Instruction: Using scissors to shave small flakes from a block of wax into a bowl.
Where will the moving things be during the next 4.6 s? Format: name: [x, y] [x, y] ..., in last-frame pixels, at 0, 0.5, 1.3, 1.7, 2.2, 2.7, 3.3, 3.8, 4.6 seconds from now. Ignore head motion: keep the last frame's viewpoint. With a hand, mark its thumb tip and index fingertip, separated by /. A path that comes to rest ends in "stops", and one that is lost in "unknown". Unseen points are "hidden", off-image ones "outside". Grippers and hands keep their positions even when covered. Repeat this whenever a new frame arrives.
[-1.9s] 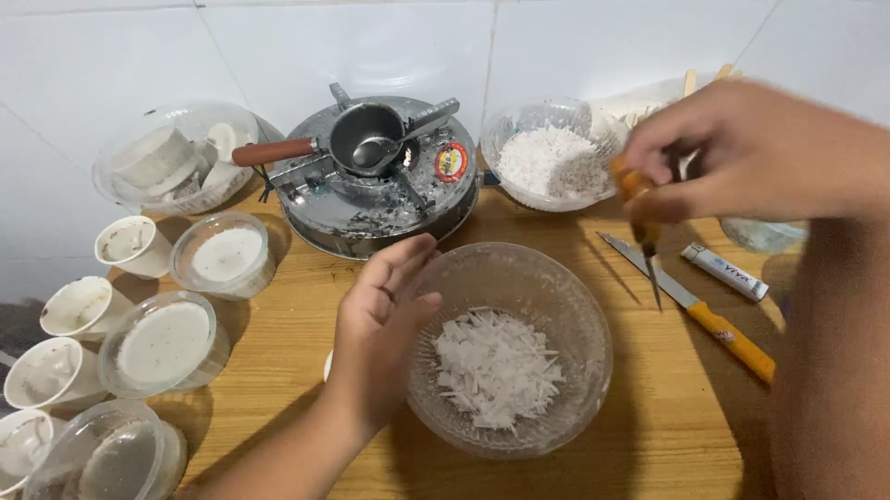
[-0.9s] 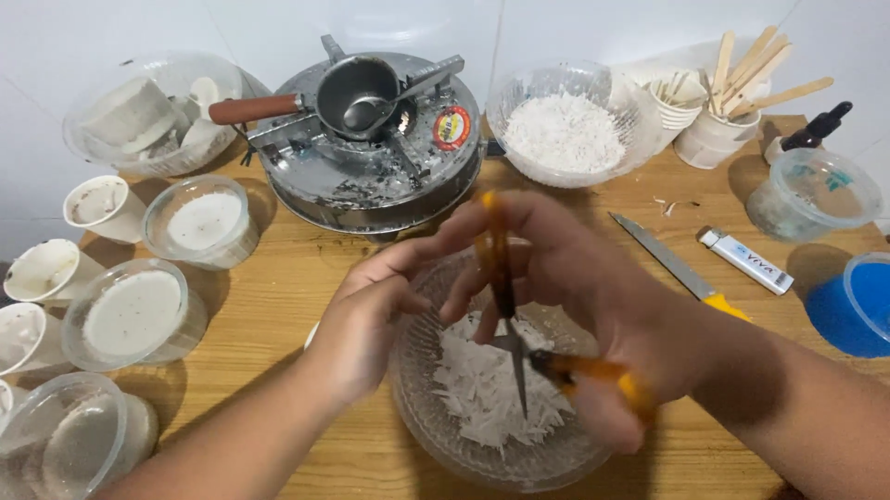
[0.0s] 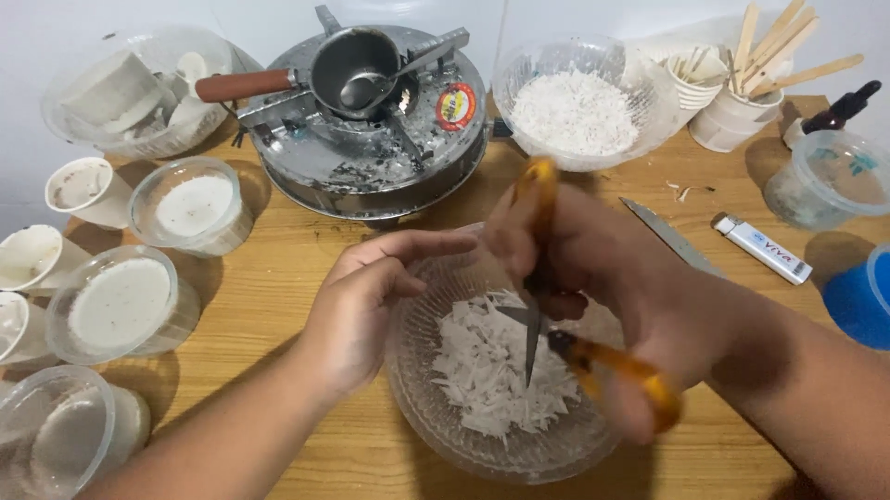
orange-handled scissors: [556, 312] [589, 301] [607, 304] [589, 324] [595, 300] [580, 331] [541, 358] [576, 326] [589, 336]
left hand: [417, 289]/[468, 242] [429, 312]/[479, 221] [424, 311]/[482, 234] [430, 311]/[484, 235] [430, 311]/[485, 235] [433, 308]/[483, 235] [434, 314]/[490, 237] [434, 308]/[486, 241] [434, 303]/[483, 235]
right hand: [653, 416]/[531, 283] [588, 339]/[566, 314] [598, 303]/[597, 296] [555, 327]/[548, 359] [586, 303]/[558, 326] [565, 340]/[557, 332] [521, 409]/[517, 348] [520, 330]/[518, 344] [618, 355]/[572, 325]

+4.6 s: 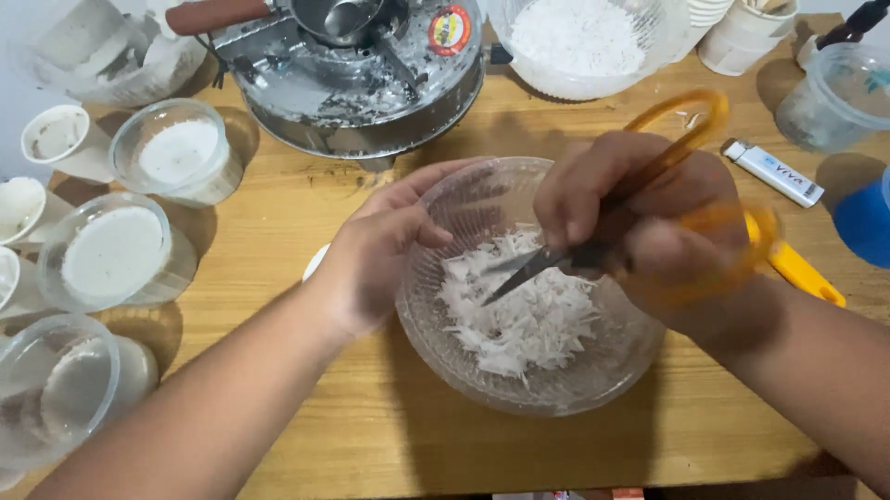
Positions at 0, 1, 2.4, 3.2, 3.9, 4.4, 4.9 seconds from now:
orange-handled scissors: [605, 236] [592, 233] [601, 232] [596, 249] [598, 252] [596, 255] [601, 231]
right hand: [640, 241]/[584, 234] [595, 266]/[562, 228] [548, 206]/[544, 262] [611, 196]/[546, 287] [588, 205]/[553, 275] [582, 201]/[558, 281] [616, 169]/[569, 250]

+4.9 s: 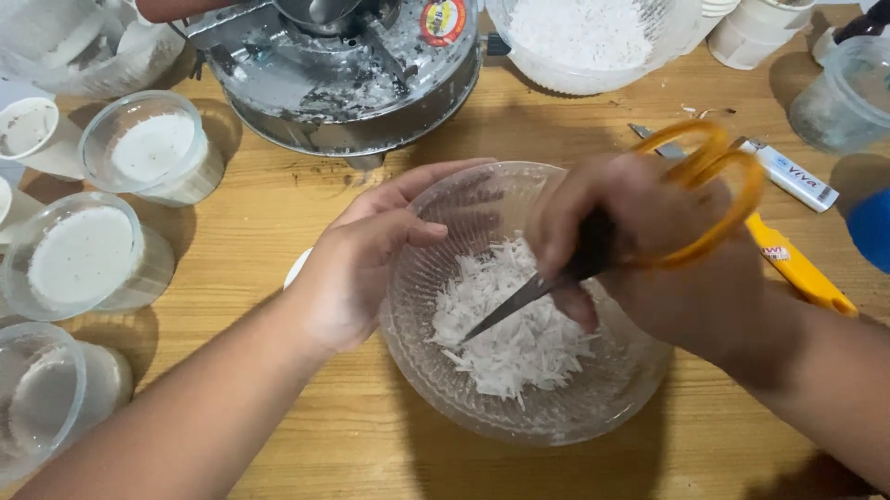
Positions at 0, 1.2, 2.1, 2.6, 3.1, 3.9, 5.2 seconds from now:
orange-handled scissors: [601, 243] [603, 245] [608, 233] [593, 249] [610, 258] [597, 260] [594, 270]
right hand: [620, 174]/[565, 261] [607, 195]/[564, 260] [611, 201]/[562, 228] [546, 212]/[526, 263] [599, 202]/[571, 267] [574, 186]/[564, 283] [564, 206]/[523, 273]

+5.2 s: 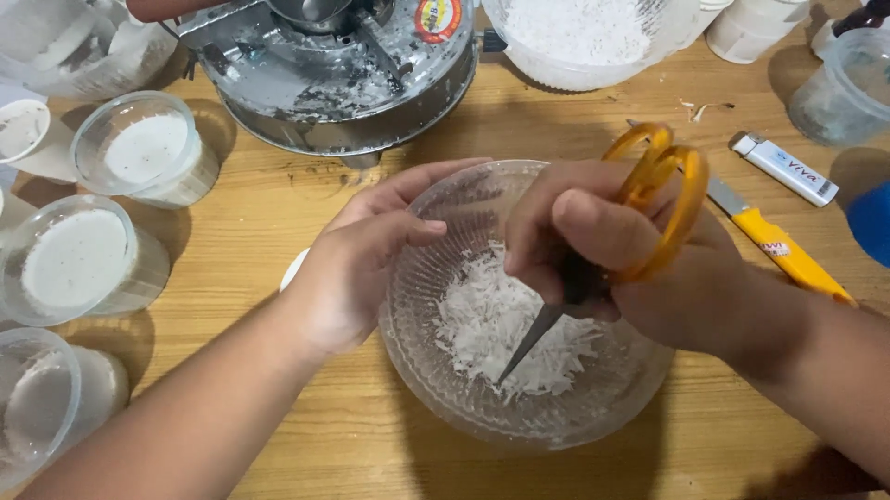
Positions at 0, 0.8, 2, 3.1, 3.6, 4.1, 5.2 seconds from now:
orange-handled scissors: [591, 267] [577, 264] [585, 265] [603, 254] [630, 287] [583, 274] [603, 312]
clear ribbed plastic bowl with wax flakes: [526, 304] [525, 308] [525, 306] [528, 304] [518, 305] [523, 316] [514, 320]
left hand: [438, 229]/[486, 169] [437, 229]/[486, 171] [437, 229]/[483, 171] [439, 232]/[482, 168] [430, 213]/[425, 187] [441, 205]/[458, 170] [416, 236]/[467, 167]
right hand: [560, 203]/[520, 271] [536, 214]/[497, 256] [555, 254]/[496, 242] [586, 212]/[547, 246] unknown

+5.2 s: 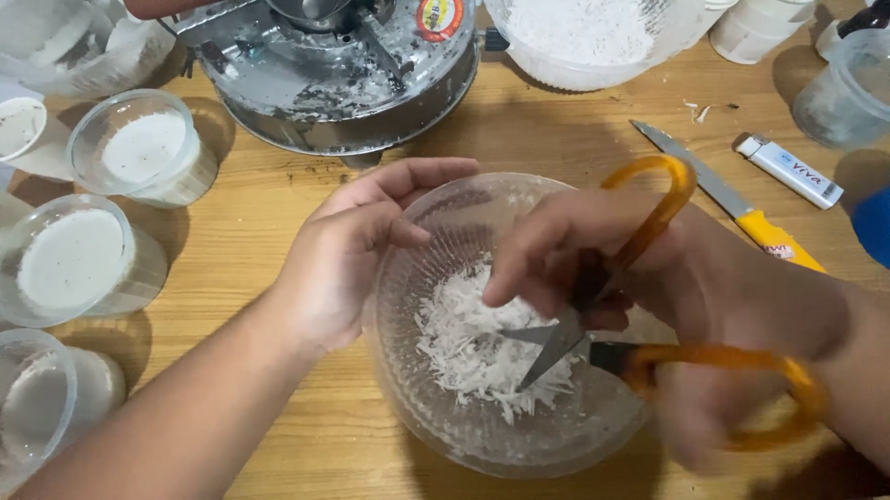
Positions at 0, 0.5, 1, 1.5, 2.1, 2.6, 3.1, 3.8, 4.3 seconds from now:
orange-handled scissors: [612, 319] [624, 288] [633, 278] [614, 287] [598, 290] [600, 277] [601, 271] [583, 289] [567, 218]
clear ribbed plastic bowl with wax flakes: [517, 324] [520, 324] [523, 327] [522, 330] [522, 334] [525, 338] [525, 338] [529, 333] [527, 294]
left hand: [419, 238]/[471, 168] [422, 235]/[472, 168] [425, 236]/[477, 210] [429, 234]/[482, 207] [431, 236]/[483, 215] [432, 237]/[487, 215] [435, 234]/[485, 216] [439, 239]/[476, 152] [423, 230]/[472, 151]
right hand: [640, 346]/[500, 303] [746, 287]/[584, 270] [669, 221]/[571, 267] [659, 245]/[560, 279] [548, 257]/[559, 333] [572, 228]/[541, 283] [622, 226]/[548, 264] [553, 254]/[539, 317] [610, 193]/[521, 217]

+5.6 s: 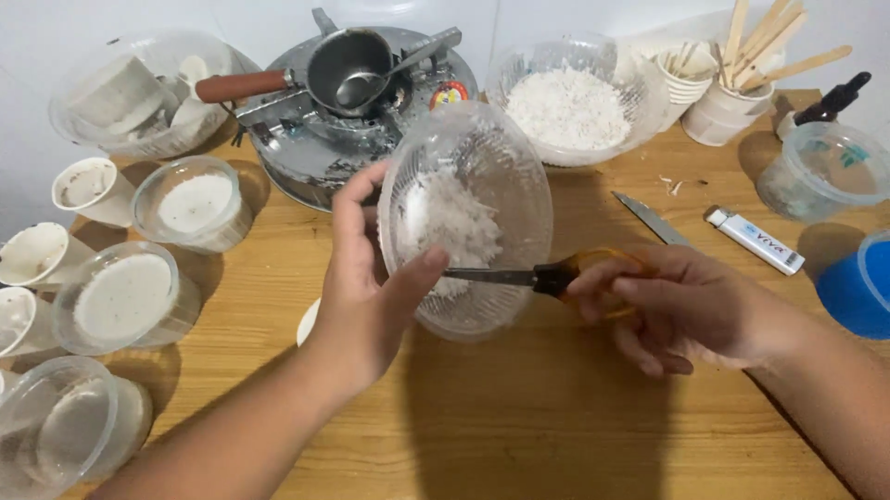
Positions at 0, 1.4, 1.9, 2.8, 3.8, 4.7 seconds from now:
orange-handled scissors: [553, 279] [554, 308] [558, 315] [564, 299] [564, 315] [569, 320]
clear ribbed plastic bowl with wax flakes: [464, 219] [456, 250] [457, 250] [462, 229] [456, 228] [454, 227]
left hand: [441, 252]/[391, 165] [395, 222]/[407, 171] [386, 215]/[413, 172] [437, 244]/[420, 171] [405, 218]/[406, 161] [399, 217]/[404, 162]
right hand: [619, 291]/[579, 293] [587, 337]/[552, 280] [592, 338]/[551, 288] [596, 339]/[560, 270] [592, 343]/[566, 294] [603, 354]/[571, 303]

